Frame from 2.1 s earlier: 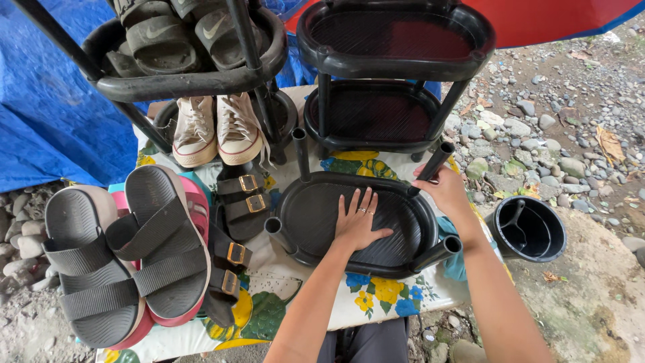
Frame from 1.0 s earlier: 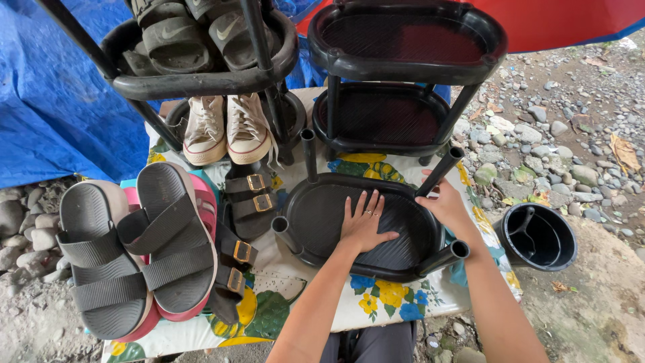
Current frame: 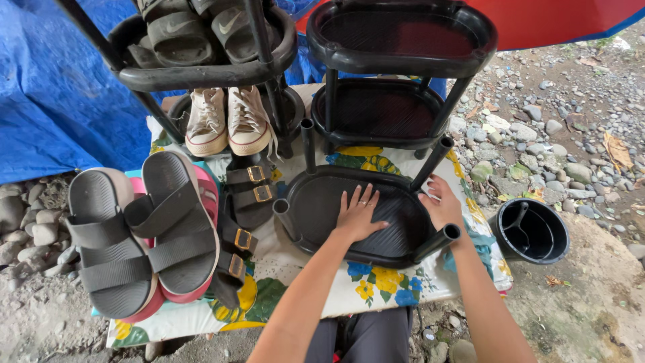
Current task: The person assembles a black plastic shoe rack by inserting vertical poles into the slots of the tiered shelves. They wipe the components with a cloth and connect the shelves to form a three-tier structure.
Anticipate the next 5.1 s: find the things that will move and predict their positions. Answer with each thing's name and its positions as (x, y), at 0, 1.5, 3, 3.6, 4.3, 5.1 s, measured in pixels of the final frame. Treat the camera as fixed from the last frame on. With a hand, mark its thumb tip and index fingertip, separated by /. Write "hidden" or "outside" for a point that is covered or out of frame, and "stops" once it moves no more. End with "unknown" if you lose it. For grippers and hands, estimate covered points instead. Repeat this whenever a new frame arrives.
left hand: (389, 225)/(376, 191) (298, 220)/(296, 218) (292, 206)/(287, 201) (292, 212)/(284, 204) (295, 222)/(285, 217) (276, 193)/(272, 187)
right hand: (421, 196)/(432, 177) (425, 240)/(431, 222) (438, 228)/(451, 208) (441, 234)/(452, 214) (429, 241)/(440, 224) (445, 230)/(445, 213)

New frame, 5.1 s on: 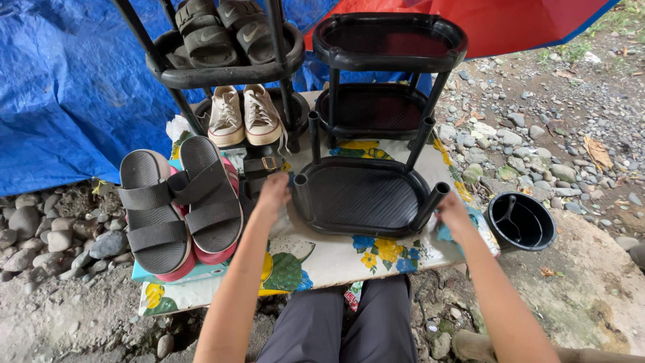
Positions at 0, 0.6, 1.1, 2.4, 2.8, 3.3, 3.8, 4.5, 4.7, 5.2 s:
left hand: (286, 176)/(282, 173) (330, 58)/(323, 69) (325, 43)/(326, 59) (320, 39)/(316, 53) (320, 41)/(320, 50) (327, 71)/(333, 66) (331, 73)/(334, 66) stops
right hand: (438, 206)/(437, 192) (466, 78)/(465, 77) (464, 49)/(451, 53) (474, 40)/(454, 49) (471, 41)/(454, 51) (472, 40)/(453, 49) (467, 41)/(449, 52) (468, 45)/(448, 55) (462, 49)/(450, 57) (456, 51)/(444, 62)

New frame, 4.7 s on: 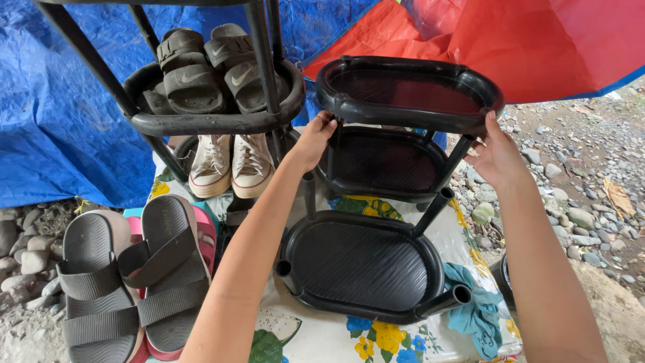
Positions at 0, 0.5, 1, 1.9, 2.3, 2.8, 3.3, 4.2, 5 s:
left hand: (336, 121)/(341, 115) (337, 122)/(336, 112) (336, 120)/(335, 108) (338, 121)/(339, 114) (338, 123)/(337, 114) (340, 124)/(335, 111) (338, 121)/(339, 110) (332, 106)/(336, 120) (336, 102)/(322, 115)
right hand: (491, 112)/(475, 117) (483, 114)/(467, 121) (483, 113)/(471, 115) (487, 114)/(469, 118) (485, 116)/(468, 121) (488, 117)/(466, 130) (485, 128)/(470, 126) (492, 124)/(467, 128) (482, 127)/(457, 130)

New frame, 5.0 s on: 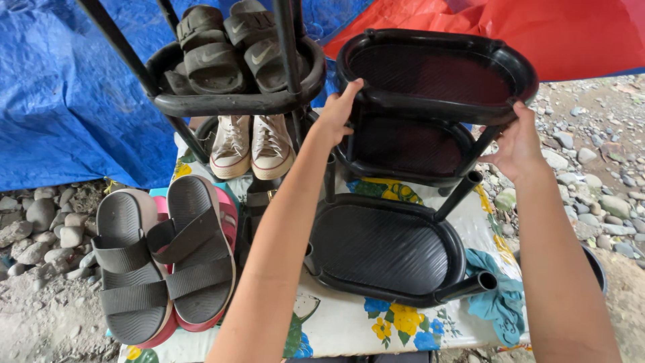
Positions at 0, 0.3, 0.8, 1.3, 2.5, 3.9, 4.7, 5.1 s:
black two-tier rack section: (421, 113) (423, 112) (422, 115) (422, 115) (475, 41) (440, 133) (436, 129) (435, 128)
left hand: (360, 79)/(344, 94) (351, 73)/(346, 85) (345, 143)/(342, 146) (345, 149)/(345, 162) (348, 92)/(344, 101) (308, 172)/(301, 165) (301, 168)/(293, 157) (304, 170)/(290, 155)
right hand: (519, 104)/(489, 108) (521, 104)/(492, 109) (475, 166)/(484, 165) (468, 173)/(457, 169) (543, 135)/(523, 134) (558, 222)/(526, 217) (561, 218)/(530, 213) (562, 217)/(533, 216)

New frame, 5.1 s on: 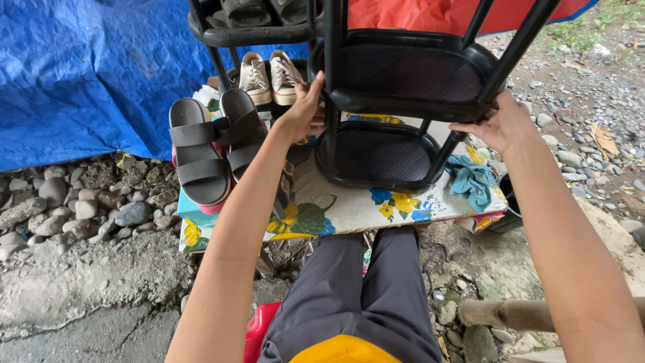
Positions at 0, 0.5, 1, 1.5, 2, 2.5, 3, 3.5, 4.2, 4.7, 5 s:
black two-tier rack section: (411, 42) (409, 46) (407, 46) (407, 46) (409, 46) (412, 43) (412, 44) (412, 43) (414, 38) (418, 39) (426, 23)
left hand: (322, 75)/(304, 81) (325, 97)/(317, 90) (338, 125)/(337, 110) (338, 127)/(336, 113) (339, 127)/(338, 113) (342, 128)/(341, 112) (341, 127)/(341, 112) (349, 131)/(346, 120) (364, 131)/(359, 119) (338, 108)/(335, 95) (327, 69)/(334, 72)
right hand: (497, 84)/(480, 90) (495, 88)/(479, 91) (457, 140)/(459, 125) (451, 144)/(454, 129) (449, 145)/(451, 133) (449, 142)/(464, 122) (464, 128)/(480, 99) (468, 126)/(490, 86) (475, 115)/(499, 81) (502, 92)/(492, 86) (500, 77)/(490, 78)

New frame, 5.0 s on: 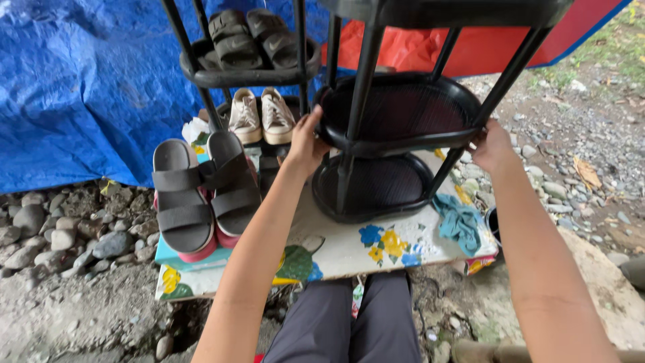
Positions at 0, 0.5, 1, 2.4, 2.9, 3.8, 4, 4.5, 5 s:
black two-tier rack section: (413, 67) (416, 66) (415, 66) (424, 49) (426, 51) (388, 97) (382, 100) stops
black plastic pole: (410, 164) (410, 164) (410, 164) (410, 164) (410, 164) (410, 164) (410, 164) (402, 148) (395, 135)
left hand: (317, 108)/(324, 110) (321, 108)/(321, 108) (317, 104)/(320, 106) (328, 69)/(332, 78) (349, 83)/(347, 85) (329, 128)/(320, 131) (333, 138)/(318, 135) (394, 154)/(396, 153) (398, 154)/(394, 164)
right hand: (485, 117)/(476, 117) (484, 116)/(472, 119) (487, 112)/(475, 115) (501, 94)/(490, 98) (474, 107)/(467, 105) (432, 135)/(427, 132) (429, 136)/(425, 133) (426, 133)/(420, 132) (418, 158)/(417, 159)

